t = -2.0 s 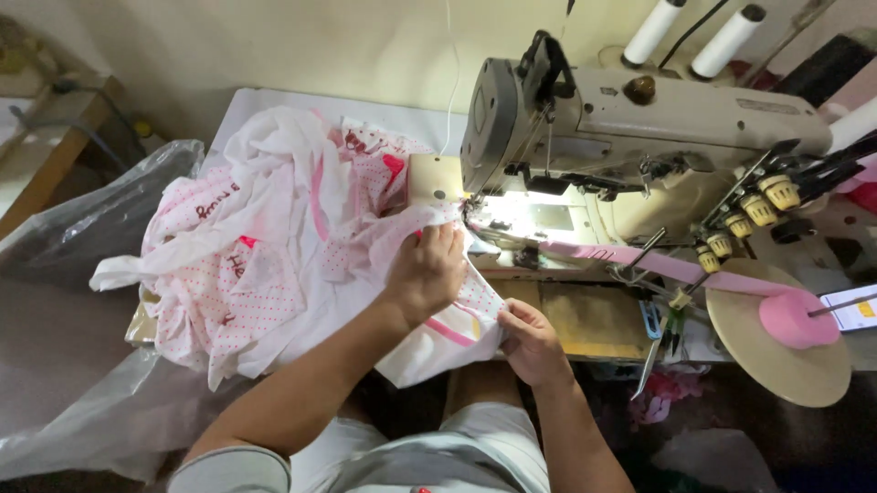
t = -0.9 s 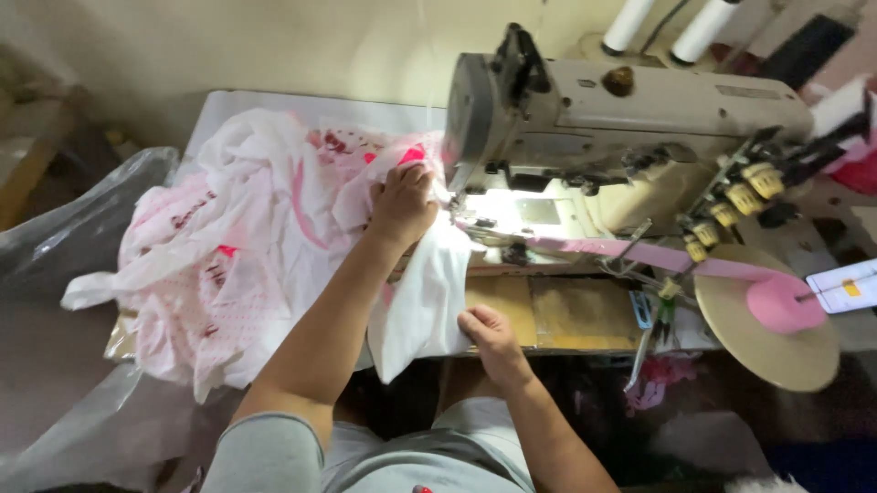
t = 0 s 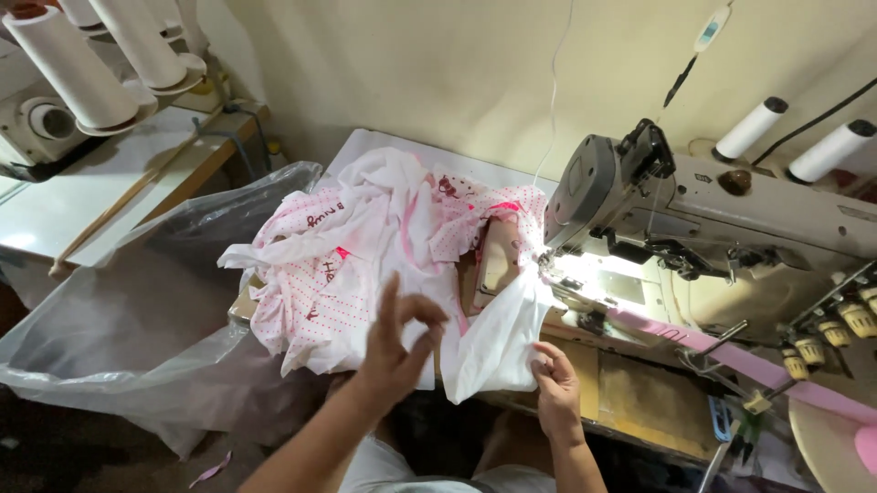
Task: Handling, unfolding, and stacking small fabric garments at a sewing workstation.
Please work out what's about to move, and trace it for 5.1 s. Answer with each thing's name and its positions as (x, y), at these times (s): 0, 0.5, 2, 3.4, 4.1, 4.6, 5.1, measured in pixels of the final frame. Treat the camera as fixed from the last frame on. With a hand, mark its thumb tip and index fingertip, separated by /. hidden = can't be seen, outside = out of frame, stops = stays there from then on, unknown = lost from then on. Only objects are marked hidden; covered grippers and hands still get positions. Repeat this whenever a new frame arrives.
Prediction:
white and pink dotted child's top: (504, 294) (504, 296) (502, 248) (487, 206) stops
white Hello Kitty top with pink bow: (343, 294) (343, 294) (343, 294) (374, 340) (445, 325) (450, 308) (463, 298)
left hand: (432, 328)/(390, 278) (431, 360)/(423, 321) (482, 254)/(494, 237) (344, 342)/(353, 324) (507, 266)/(526, 253) (521, 306)/(539, 286) (509, 302)/(516, 290)
right hand: (535, 362)/(534, 346) (531, 366)/(527, 355) (541, 325)/(541, 301) (464, 330)/(453, 299) (522, 378)/(508, 367) (539, 383)/(540, 391) (546, 364)/(546, 375)

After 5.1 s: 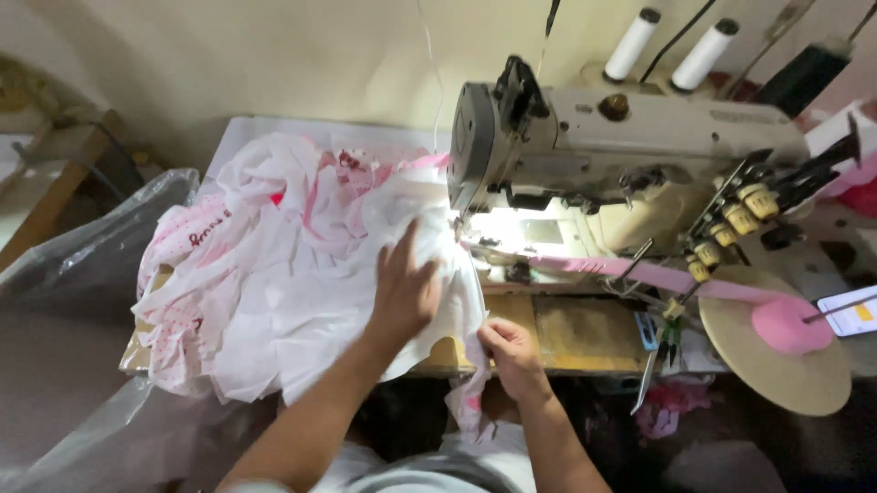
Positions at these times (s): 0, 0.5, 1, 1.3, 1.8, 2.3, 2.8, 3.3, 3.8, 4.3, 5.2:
white Hello Kitty top with pink bow: (384, 281) (432, 249) (425, 244) (429, 248) (438, 277) (448, 282) (436, 266) (420, 233) (408, 207) (403, 178) (393, 344)
left hand: (432, 273)/(436, 259) (406, 234)/(401, 213) (445, 302)/(462, 292) (440, 365)/(454, 364) (423, 371)/(439, 376) (419, 376)/(431, 377) (401, 352)/(421, 343) (422, 216)/(422, 212) (428, 229)/(442, 213) (400, 183)/(413, 167) (387, 422)/(386, 416)
right hand: (482, 324)/(484, 336) (470, 323)/(472, 337) (463, 303)/(468, 309) (464, 299)/(466, 286) (569, 336)/(562, 338) (542, 353)/(535, 339) (472, 314)/(463, 322) (470, 303)/(464, 312) (470, 288)/(475, 264) (463, 289)/(464, 262) (485, 345)/(485, 330)

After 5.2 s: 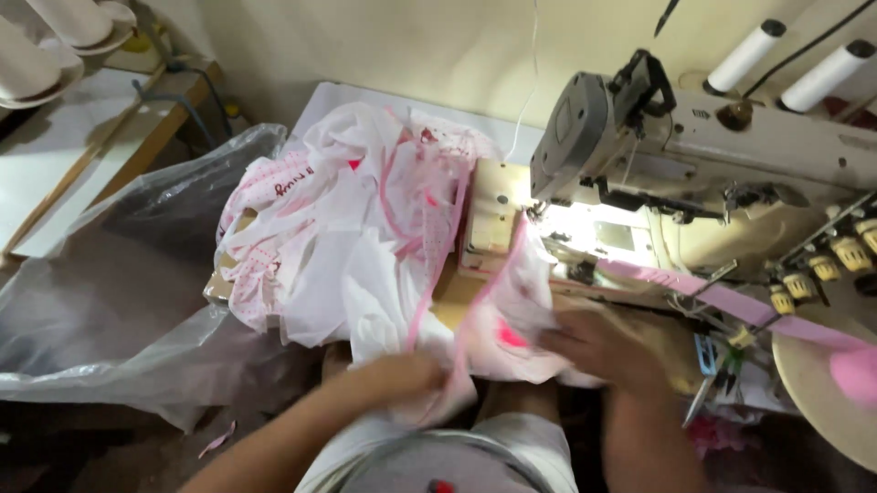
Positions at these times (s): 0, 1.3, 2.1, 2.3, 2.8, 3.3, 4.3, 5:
white Hello Kitty top with pink bow: (459, 315) (471, 277) (490, 261) (491, 267) (493, 249) (490, 204) (455, 155) (455, 155)
white Hello Kitty top with pink bow: (308, 267) (308, 267) (308, 267) (308, 267) (308, 267) (308, 267) (340, 267) (388, 346)
left hand: (433, 390)/(430, 385) (509, 263)/(505, 246) (507, 258)/(507, 227) (501, 222)/(503, 197) (468, 329)/(474, 327) (459, 212)/(474, 207) (341, 219)/(339, 204) (368, 427)/(362, 398)
right hand: (544, 334)/(545, 320) (558, 319)/(554, 319) (537, 345)/(529, 344) (526, 334)/(524, 342) (538, 303)/(552, 269) (536, 262)/(531, 249) (531, 314)/(522, 304) (450, 320)/(440, 295)

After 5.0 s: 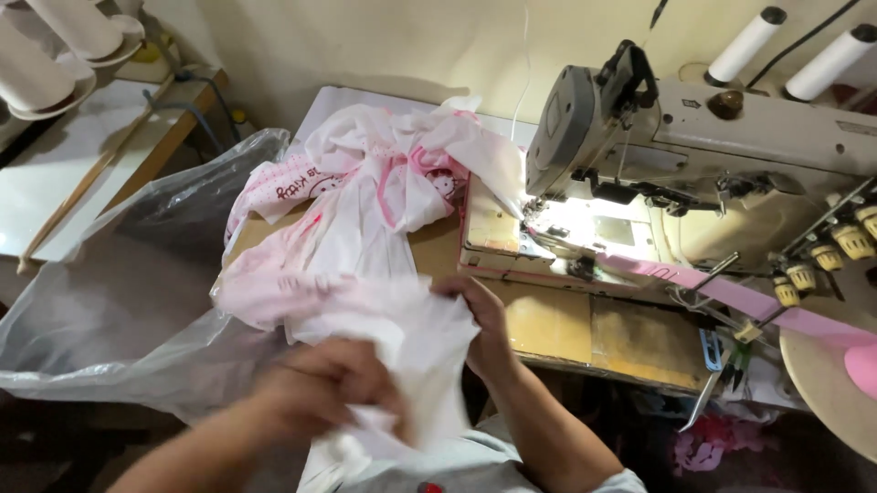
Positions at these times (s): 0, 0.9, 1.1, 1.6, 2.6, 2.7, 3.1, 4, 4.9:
white Hello Kitty top with pink bow: (384, 342) (435, 296) (448, 288) (465, 263) (512, 245) (508, 250) (511, 271) (501, 212) (496, 157)
left hand: (356, 419)/(353, 392) (504, 265)/(518, 245) (524, 260)/(528, 234) (472, 300)/(486, 283) (494, 309)/(516, 294) (488, 325)/(496, 323) (498, 331)/(489, 333) (499, 200)/(504, 200) (492, 174)/(494, 156)
right hand: (445, 316)/(435, 292) (514, 318)/(512, 314) (524, 312)/(520, 310) (524, 310)/(546, 308) (528, 304)/(529, 278) (526, 338)/(516, 314) (580, 296)/(573, 287) (528, 270)/(521, 277) (535, 269)/(536, 250)

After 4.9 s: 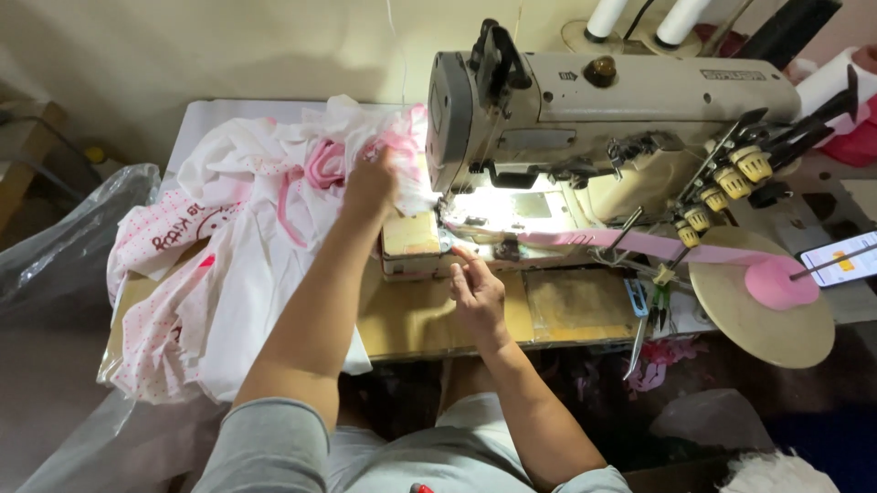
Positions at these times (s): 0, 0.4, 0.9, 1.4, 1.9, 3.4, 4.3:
white Hello Kitty top with pink bow: (391, 157) (395, 256) (450, 319) (315, 264) (372, 256) (416, 270) (406, 237)
left hand: (395, 171)/(393, 151) (419, 299)/(413, 291) (402, 447)/(398, 440) (247, 324)/(281, 297) (408, 234)/(423, 225) (439, 295)/(434, 253) (394, 319)/(405, 307)
right hand: (456, 267)/(453, 247) (420, 299)/(406, 295) (529, 309)/(538, 316) (355, 353)/(360, 328) (423, 317)/(419, 310) (477, 334)/(471, 329) (458, 290)/(466, 258)

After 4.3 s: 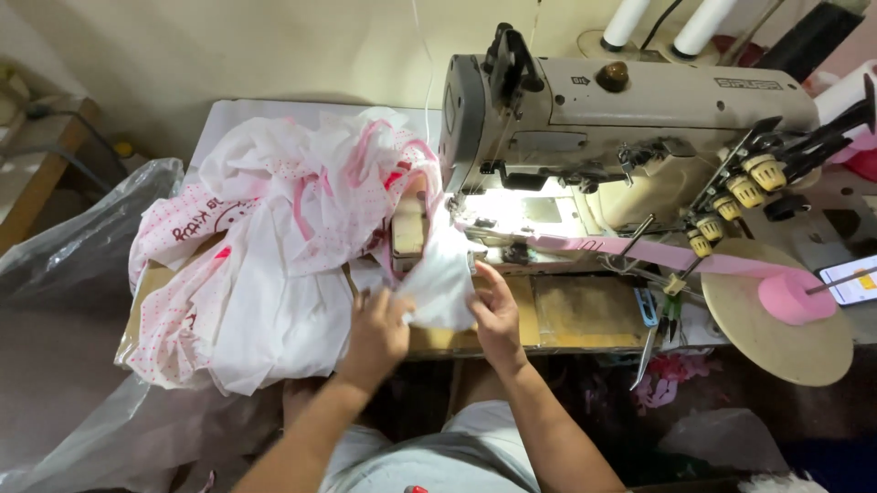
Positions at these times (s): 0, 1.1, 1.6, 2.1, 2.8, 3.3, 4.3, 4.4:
white Hello Kitty top with pink bow: (418, 240) (372, 186) stops
left hand: (403, 320)/(414, 309) (332, 276)/(311, 228) (288, 290)/(259, 260) (297, 371)/(275, 307) (46, 392)/outside (356, 475)/(368, 460) (353, 410)/(361, 400) (359, 416)/(364, 404)
right hand: (468, 294)/(478, 262) (354, 308)/(347, 289) (366, 311)/(353, 295) (366, 320)/(354, 298) (391, 258)/(411, 222) (378, 448)/(364, 425) (389, 332)/(382, 329) (389, 332)/(381, 329)

